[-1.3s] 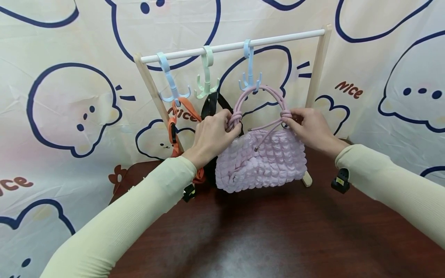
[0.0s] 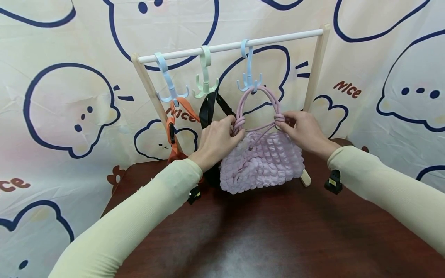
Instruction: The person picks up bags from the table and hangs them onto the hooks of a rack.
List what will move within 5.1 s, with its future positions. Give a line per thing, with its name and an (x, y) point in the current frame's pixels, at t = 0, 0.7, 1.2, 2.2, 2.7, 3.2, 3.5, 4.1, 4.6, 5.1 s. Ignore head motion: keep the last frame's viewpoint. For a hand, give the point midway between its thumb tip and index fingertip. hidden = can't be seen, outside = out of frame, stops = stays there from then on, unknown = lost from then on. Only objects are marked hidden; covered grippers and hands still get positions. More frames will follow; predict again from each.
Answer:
right hand: (274, 122) (271, 123) (268, 123) (265, 122) (265, 122) (265, 122) stops

